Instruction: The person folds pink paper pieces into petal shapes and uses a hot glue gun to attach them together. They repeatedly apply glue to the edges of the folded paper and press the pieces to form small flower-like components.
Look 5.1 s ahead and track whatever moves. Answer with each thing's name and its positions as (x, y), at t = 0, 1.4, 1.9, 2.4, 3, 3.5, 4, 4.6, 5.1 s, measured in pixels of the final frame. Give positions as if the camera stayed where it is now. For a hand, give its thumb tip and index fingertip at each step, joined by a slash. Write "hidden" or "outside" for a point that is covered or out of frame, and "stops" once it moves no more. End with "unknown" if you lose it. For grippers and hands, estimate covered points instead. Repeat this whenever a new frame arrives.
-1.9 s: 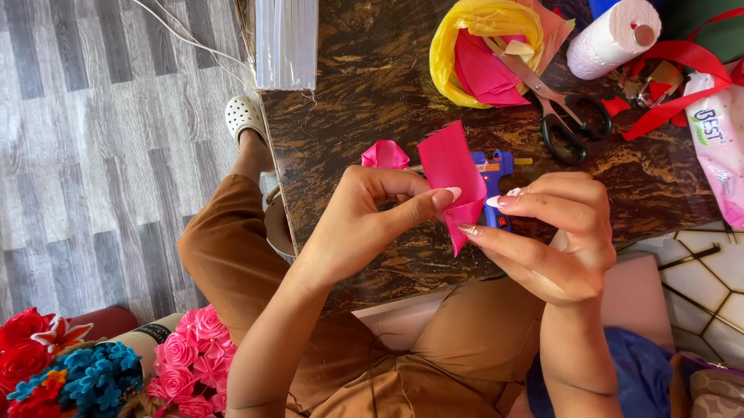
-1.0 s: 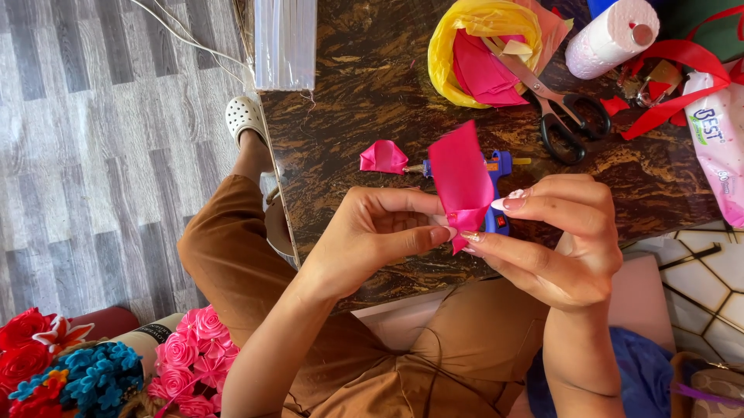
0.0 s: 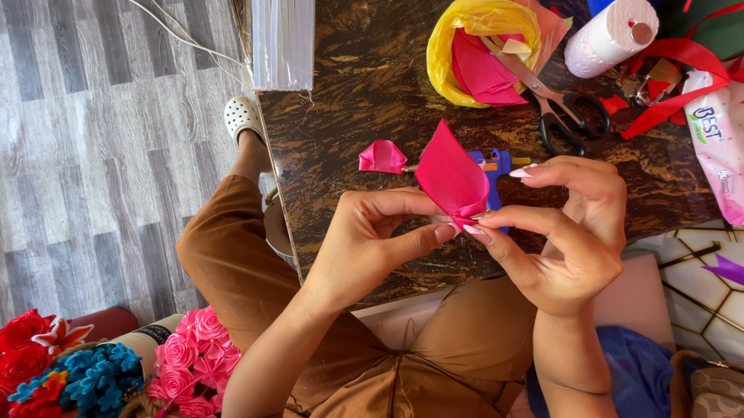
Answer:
pink satin ribbon petal piece: (452, 176) (441, 172) (445, 179) (426, 185) (436, 198) (430, 190) (341, 169) (366, 144) (397, 192)
blue hot glue gun: (492, 170) (492, 170) (492, 170) (492, 170) (492, 170) (492, 170) (472, 175) (486, 208) (531, 211)
left hand: (454, 231)/(461, 215) (455, 215)/(459, 210) (466, 219)/(464, 209) (456, 211)/(458, 194) (467, 238)/(475, 223) (426, 210)/(434, 199) (327, 168)/(329, 163) (353, 140)/(364, 145) (389, 184)/(388, 174)
right hand: (482, 223)/(487, 215) (485, 207)/(498, 165) (484, 203)/(509, 168) (474, 199)/(501, 167) (474, 204)/(495, 178) (460, 197)/(481, 174) (445, 193)/(510, 173) (466, 239)/(514, 226) (518, 232)/(514, 202)

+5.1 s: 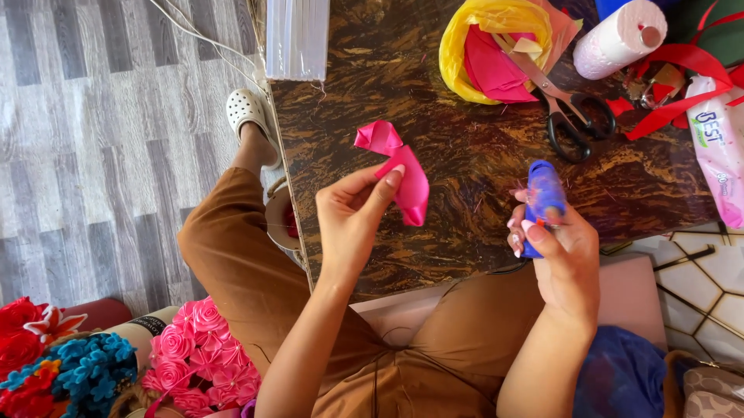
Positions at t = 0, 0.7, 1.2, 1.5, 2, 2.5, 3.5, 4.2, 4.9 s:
pink satin ribbon petal piece: (408, 183) (425, 198) (425, 198) (424, 197) (426, 195) (440, 208) (447, 215) (447, 219) (439, 213)
blue hot glue gun: (543, 203) (529, 171) (527, 168) (525, 168) (525, 167) (518, 156) (483, 162) stops
left hand: (401, 175)/(399, 165) (419, 181)/(422, 179) (416, 180)/(420, 175) (416, 180)/(421, 172) (418, 180)/(421, 170) (441, 194)/(442, 181) (430, 199)/(444, 198) (435, 196)/(449, 196) (422, 187)/(440, 198)
right hand: (526, 227)/(521, 197) (509, 180)/(527, 195) (504, 179)/(526, 189) (502, 178)/(526, 190) (499, 182)/(530, 198) (497, 175)/(533, 172) (442, 210)/(458, 185) (458, 210)/(457, 204) (456, 205)/(445, 206)

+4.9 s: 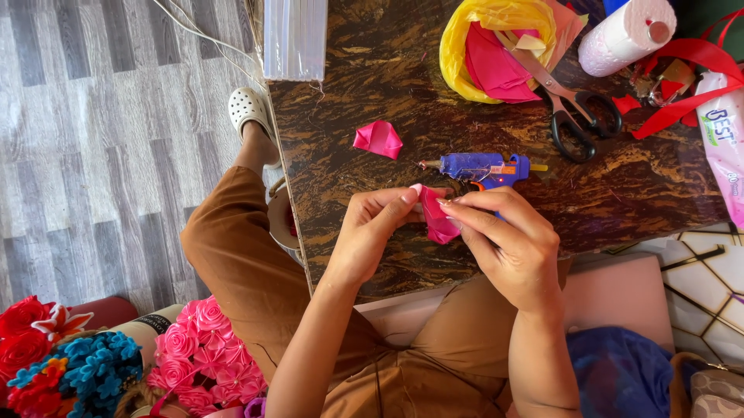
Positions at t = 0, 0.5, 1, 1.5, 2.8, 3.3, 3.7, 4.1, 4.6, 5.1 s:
pink satin ribbon petal piece: (438, 216) (433, 218) (432, 220) (427, 224) (418, 229) (433, 217) (442, 207) (442, 218) stops
left hand: (422, 189)/(440, 200) (424, 188)/(436, 196) (424, 187)/(436, 195) (423, 189)/(434, 194) (423, 190)/(432, 198) (433, 192)/(442, 184) (435, 205)/(440, 192) (439, 211)/(442, 211) (438, 214)/(441, 208) (437, 217)/(439, 213)
right hand: (456, 208)/(445, 209) (449, 210)/(436, 209) (451, 212)/(433, 213) (447, 214)/(429, 217) (423, 244)/(426, 226) (442, 211)/(457, 160) (453, 199)/(476, 150) (448, 198)/(467, 154) (446, 198)/(466, 164) (450, 204)/(463, 188)

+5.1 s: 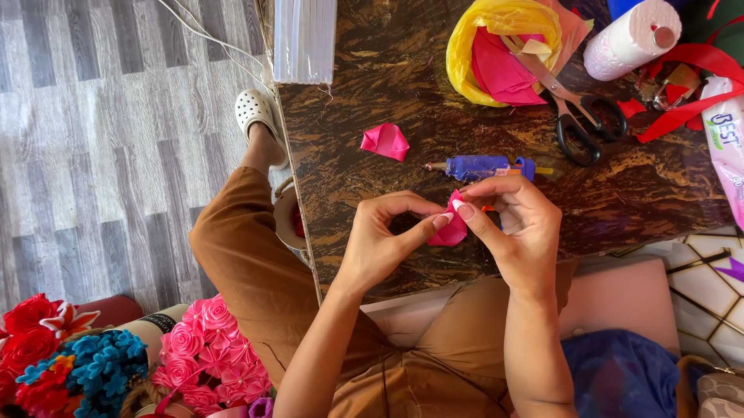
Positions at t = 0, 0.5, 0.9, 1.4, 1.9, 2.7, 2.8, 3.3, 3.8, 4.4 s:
pink satin ribbon petal piece: (450, 222) (436, 207) (421, 187) (418, 172) (412, 182) (420, 199) (421, 197) (423, 192) stops
blue hot glue gun: (491, 167) (491, 167) (493, 168) (473, 159) (503, 176) (484, 191) (484, 189) (492, 187) stops
left hand: (446, 219)/(448, 215) (430, 203)/(432, 200) (411, 188)/(415, 179) (405, 174)/(410, 162) (400, 183)/(407, 169) (411, 198)/(416, 192) stops
right hand: (458, 206)/(471, 191) (492, 201)/(501, 191) (476, 201)/(525, 194) (467, 190)/(518, 182) (527, 196)/(537, 183) (486, 206)/(504, 210) (485, 207)/(505, 205) (489, 206)/(512, 215) (489, 204)/(511, 201) (488, 205)/(511, 210)

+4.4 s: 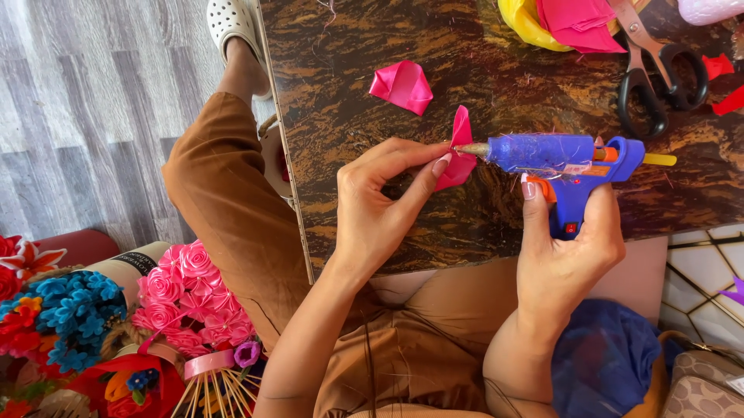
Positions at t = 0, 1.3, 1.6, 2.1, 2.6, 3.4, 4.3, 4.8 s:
pink satin ribbon petal piece: (458, 153) (448, 145) (455, 148) (454, 153) (453, 166) (446, 160) (451, 182) (451, 184)
blue hot glue gun: (567, 165) (545, 133) (528, 142) stops
left hand: (443, 162)/(450, 150) (431, 156)/(433, 142) (436, 159)/(436, 143) (429, 158)/(436, 139) (433, 157)/(445, 152) (430, 157)/(439, 148) (429, 166)/(440, 152) (409, 155)/(431, 152)
right hand: (535, 177)/(563, 186) (504, 167)/(570, 152) (575, 149)/(608, 104) (470, 139)/(478, 56) (465, 158)/(456, 94) (452, 155)/(442, 129) (453, 162)/(446, 157) (459, 161)/(443, 158)

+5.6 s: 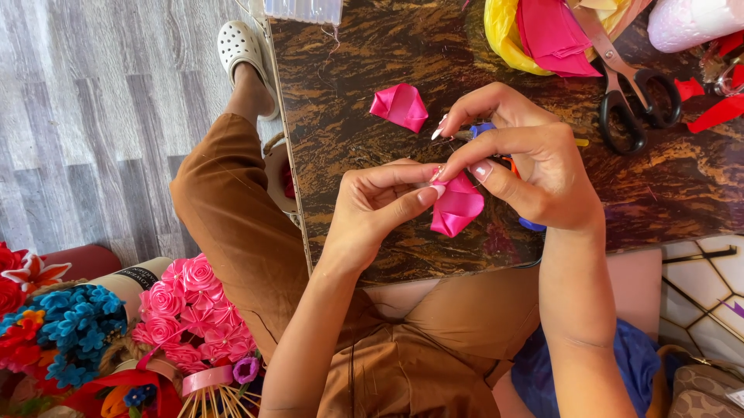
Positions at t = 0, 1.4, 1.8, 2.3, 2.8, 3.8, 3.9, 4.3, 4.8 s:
pink satin ribbon petal piece: (456, 206) (450, 185) (451, 187) (446, 187) (406, 89) (359, 83) stops
left hand: (434, 195)/(441, 173) (440, 180)/(436, 179) (437, 177)/(442, 177) (437, 176)/(436, 178) (365, 149)/(372, 155) (470, 197)/(422, 124) (449, 177)/(422, 138) (425, 175)/(433, 162) (441, 190)/(453, 181)
right hand: (477, 164)/(445, 175) (465, 163)/(463, 114) (460, 164)/(459, 113) (455, 163)/(452, 123) (415, 79)/(422, 44) (443, 147)/(450, 125) (424, 171)/(426, 154) (442, 170)/(448, 145) (602, 27)/(602, 11)

